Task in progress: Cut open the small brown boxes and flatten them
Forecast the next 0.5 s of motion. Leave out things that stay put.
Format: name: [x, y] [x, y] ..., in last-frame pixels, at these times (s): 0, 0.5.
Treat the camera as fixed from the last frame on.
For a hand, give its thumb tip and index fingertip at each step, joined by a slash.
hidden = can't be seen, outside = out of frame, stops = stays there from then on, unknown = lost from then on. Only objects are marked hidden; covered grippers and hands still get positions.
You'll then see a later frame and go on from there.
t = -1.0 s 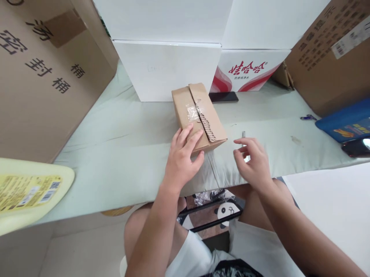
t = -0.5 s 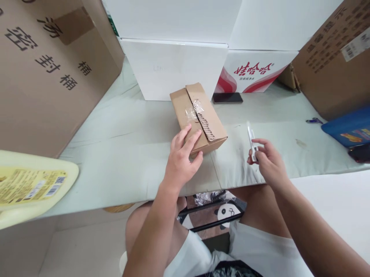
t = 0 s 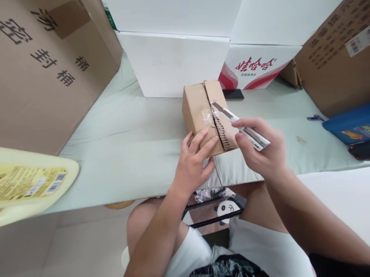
silver utility knife: [243, 127] [243, 137]
right hand: [236, 132]/[230, 130] [239, 142]/[231, 145]

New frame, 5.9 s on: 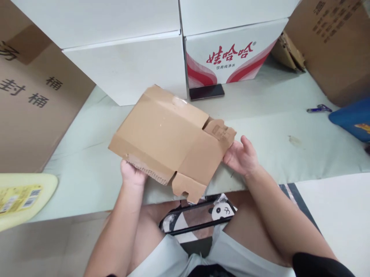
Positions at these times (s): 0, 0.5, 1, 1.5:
small brown cardboard box: [172, 141] [191, 127] [369, 42] [297, 41]
left hand: [129, 144]/[142, 143] [130, 143]/[134, 140] [148, 150]/[150, 153] [162, 156]/[162, 162]
right hand: [236, 136]/[217, 139] [233, 153]/[233, 153] [366, 91]/outside [295, 56]/[310, 32]

